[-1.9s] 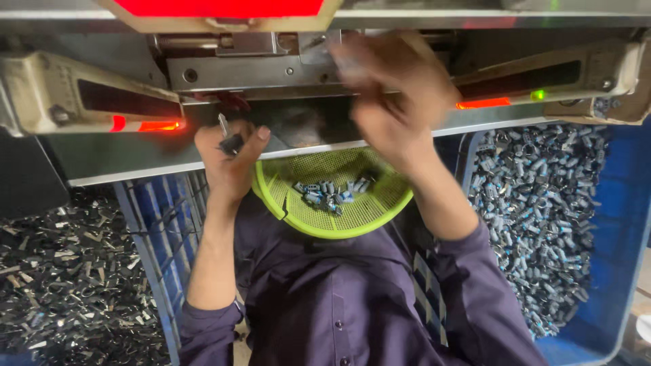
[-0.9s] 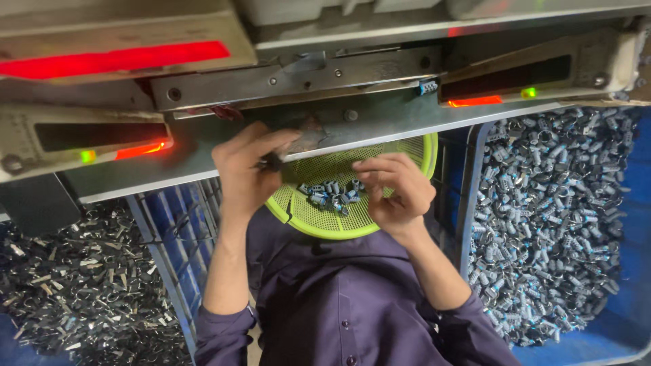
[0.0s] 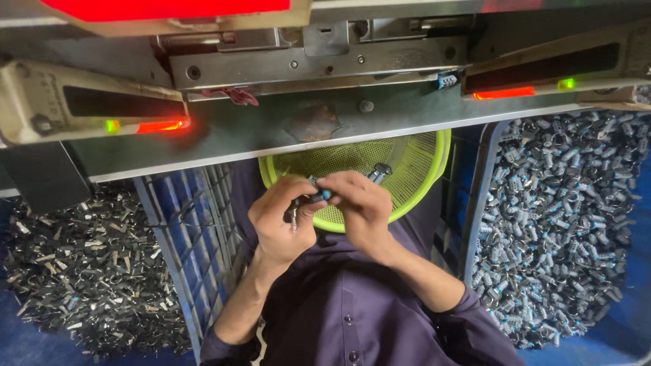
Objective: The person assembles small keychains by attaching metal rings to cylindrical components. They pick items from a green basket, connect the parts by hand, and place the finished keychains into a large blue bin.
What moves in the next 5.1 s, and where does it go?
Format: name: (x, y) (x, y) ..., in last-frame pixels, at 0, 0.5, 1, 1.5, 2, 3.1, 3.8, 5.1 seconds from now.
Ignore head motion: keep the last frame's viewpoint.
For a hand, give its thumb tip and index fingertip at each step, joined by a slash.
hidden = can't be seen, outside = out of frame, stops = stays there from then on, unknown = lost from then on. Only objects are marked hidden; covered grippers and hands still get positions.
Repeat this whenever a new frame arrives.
grey and blue lock cylinder: (322, 192) (335, 200) (332, 208) (334, 201) (356, 175) hidden hidden hidden
black key ring straps with metal tips: (294, 210) (299, 221) (299, 244) (304, 214) (234, 204) (300, 150) (299, 155) hidden
left hand: (323, 194)/(312, 187) (323, 206)/(315, 197) (319, 228)/(311, 220) (331, 209)/(319, 208) (255, 201)/(247, 193) (315, 131)/(316, 123) (315, 130)/(316, 124) (112, 274)/(147, 282)
right hand: (335, 195)/(325, 180) (339, 204)/(353, 195) (332, 216)/(345, 202) (337, 198)/(351, 190) (358, 177)/(369, 166) (368, 92)/(362, 91) (402, 160)/(394, 165) (384, 171)/(382, 167)

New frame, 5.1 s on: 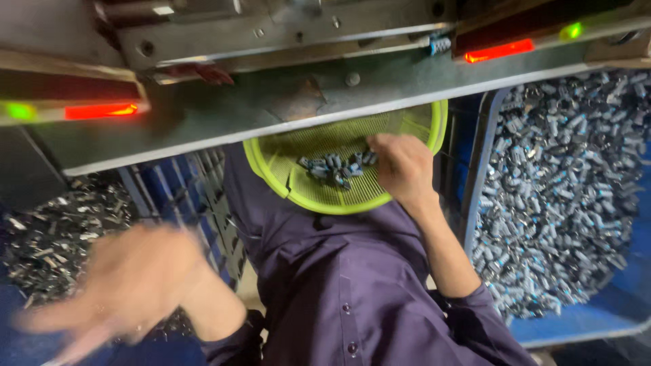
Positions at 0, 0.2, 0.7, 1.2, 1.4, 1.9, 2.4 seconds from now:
grey and blue lock cylinder: hidden hidden hidden (339, 178) (347, 179) (355, 45) hidden
black key ring strap with metal tip: hidden hidden hidden (316, 184) (313, 190) (254, 118) (257, 122)
left hand: (94, 268)/(129, 274) (79, 251)/(121, 304) (339, 193)/(333, 174) (333, 184)/(327, 175) (332, 186)/(329, 179) (275, 105)/(262, 101) (278, 114)/(273, 108)
right hand: (377, 147)/(374, 142) (374, 155)/(375, 144) (354, 178)/(347, 165) (347, 179)/(351, 170) (344, 180)/(360, 171) (372, 53)/(364, 37) (343, 2)/outside

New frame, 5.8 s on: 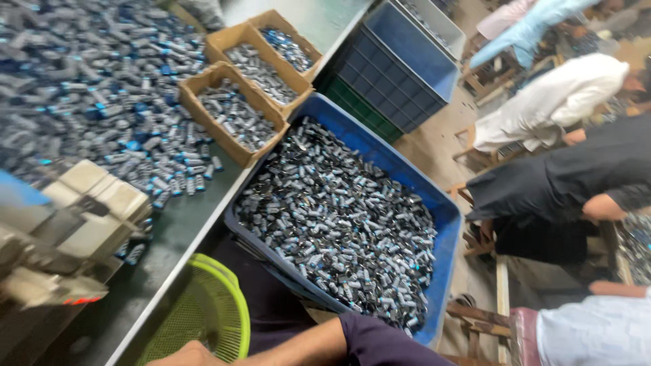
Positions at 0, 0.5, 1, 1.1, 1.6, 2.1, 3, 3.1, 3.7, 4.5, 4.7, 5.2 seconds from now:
right hand: outside outside/(132, 361) outside outside outside outside/(161, 362) outside (40, 343)/outside (213, 359)/(194, 359) (199, 365)/(205, 343) outside/(195, 342) unknown

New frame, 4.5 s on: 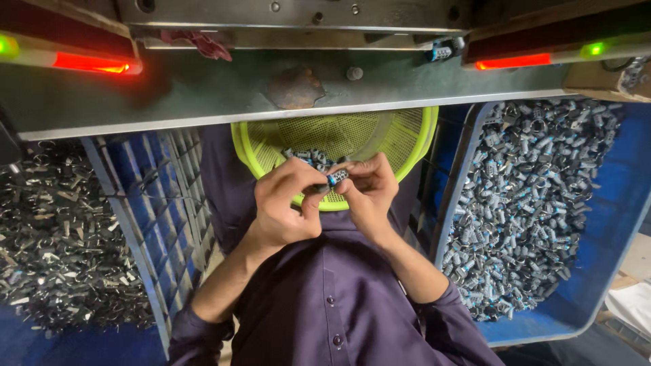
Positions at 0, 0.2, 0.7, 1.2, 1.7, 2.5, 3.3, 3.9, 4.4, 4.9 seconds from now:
grey and blue lock cylinder: hidden hidden hidden hidden (324, 169) (329, 148) hidden hidden hidden hidden
grey and blue lock cylinder: hidden hidden hidden hidden (284, 176) hidden (271, 183) (321, 158) (365, 112) outside
left hand: (321, 182)/(322, 177) (303, 199)/(314, 186) (315, 175)/(308, 176) (304, 186)/(304, 183) (294, 176)/(282, 168) (290, 181)/(293, 170) (289, 181)/(291, 183) (293, 175)/(293, 168) (114, 234)/(184, 232) (264, 203)/(294, 198)

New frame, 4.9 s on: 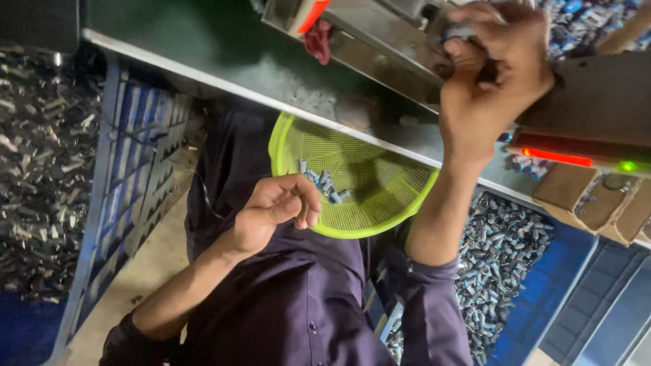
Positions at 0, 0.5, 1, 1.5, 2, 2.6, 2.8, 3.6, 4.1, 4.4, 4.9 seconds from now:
left hand: (294, 203)/(314, 210) (317, 232)/(320, 227) (302, 166)/(306, 158) (304, 196)/(311, 186) (298, 199)/(308, 182) (299, 199)/(312, 194) (301, 206)/(309, 200) (297, 203)/(302, 194) (348, 211)/(361, 204) (326, 190)/(335, 176) (298, 203)/(309, 187)
right hand: (471, 36)/(478, 26) (354, 204)/(357, 196) (344, 206)/(356, 188) (313, 211)/(330, 186) (305, 206)/(316, 187) (334, 204)/(327, 200) (360, 194)/(348, 195) (376, 198)/(369, 194) (358, 200)/(355, 199) (367, 207)/(372, 209) (323, 210)/(323, 191)

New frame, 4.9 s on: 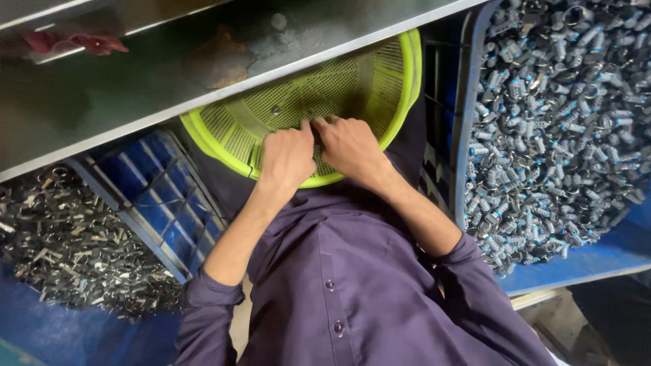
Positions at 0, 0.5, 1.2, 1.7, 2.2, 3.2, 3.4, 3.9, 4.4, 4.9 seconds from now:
green plastic mesh basket: (303, 98) (303, 98) (303, 98) (303, 98) (303, 98) (476, 153) outside hidden hidden (392, 201)
left hand: (302, 150)/(302, 128) (284, 147)/(284, 149) (271, 160)/(283, 154) (322, 178)/(321, 161) (302, 155)/(296, 122) (359, 232)/(372, 221) (362, 213)/(380, 202) (334, 164)/(338, 161) (334, 146)/(346, 141) (303, 217)/(327, 207)
right hand: (327, 143)/(316, 123) (306, 144)/(306, 128) (323, 135)/(302, 140) (327, 107)/(318, 115) unknown

